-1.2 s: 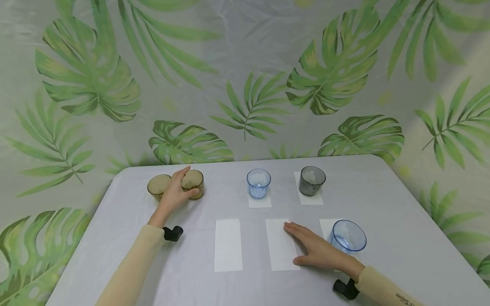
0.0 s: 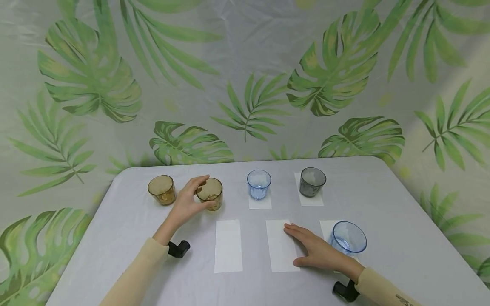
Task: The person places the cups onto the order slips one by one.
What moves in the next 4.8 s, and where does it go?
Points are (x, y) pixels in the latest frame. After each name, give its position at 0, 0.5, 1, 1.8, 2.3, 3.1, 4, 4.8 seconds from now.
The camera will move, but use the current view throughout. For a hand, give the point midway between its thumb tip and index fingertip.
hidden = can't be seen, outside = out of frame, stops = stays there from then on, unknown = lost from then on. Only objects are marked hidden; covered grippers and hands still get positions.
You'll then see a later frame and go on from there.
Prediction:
amber glass cup: (210, 194) (220, 200) (236, 208) (264, 223) (277, 233) (286, 238) stops
left hand: (216, 189) (226, 195) (242, 203) (269, 218) (283, 227) (291, 233) (290, 232) (259, 216)

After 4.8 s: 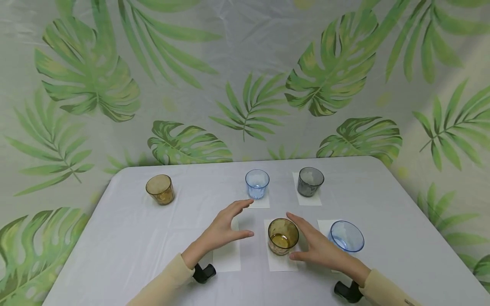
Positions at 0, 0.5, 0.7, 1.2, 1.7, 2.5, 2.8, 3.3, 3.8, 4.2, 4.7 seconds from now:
left hand: (257, 215) (227, 207) (219, 208) (202, 208) (179, 205) (159, 196) (160, 192) (161, 188) (163, 186) stops
right hand: (290, 232) (281, 230) (274, 230) (256, 233) (240, 238) (234, 242) (235, 242) unknown

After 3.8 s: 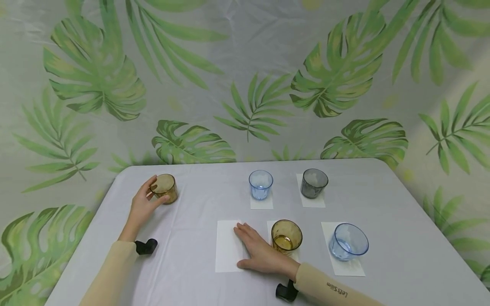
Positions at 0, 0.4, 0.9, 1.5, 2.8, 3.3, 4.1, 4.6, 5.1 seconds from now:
amber glass cup: (165, 189) (165, 189) (166, 191) (186, 195) (217, 218) (223, 226) (226, 234) stops
left hand: (167, 185) (166, 185) (169, 186) (187, 190) (219, 212) (223, 220) (228, 227) (229, 230) (230, 231)

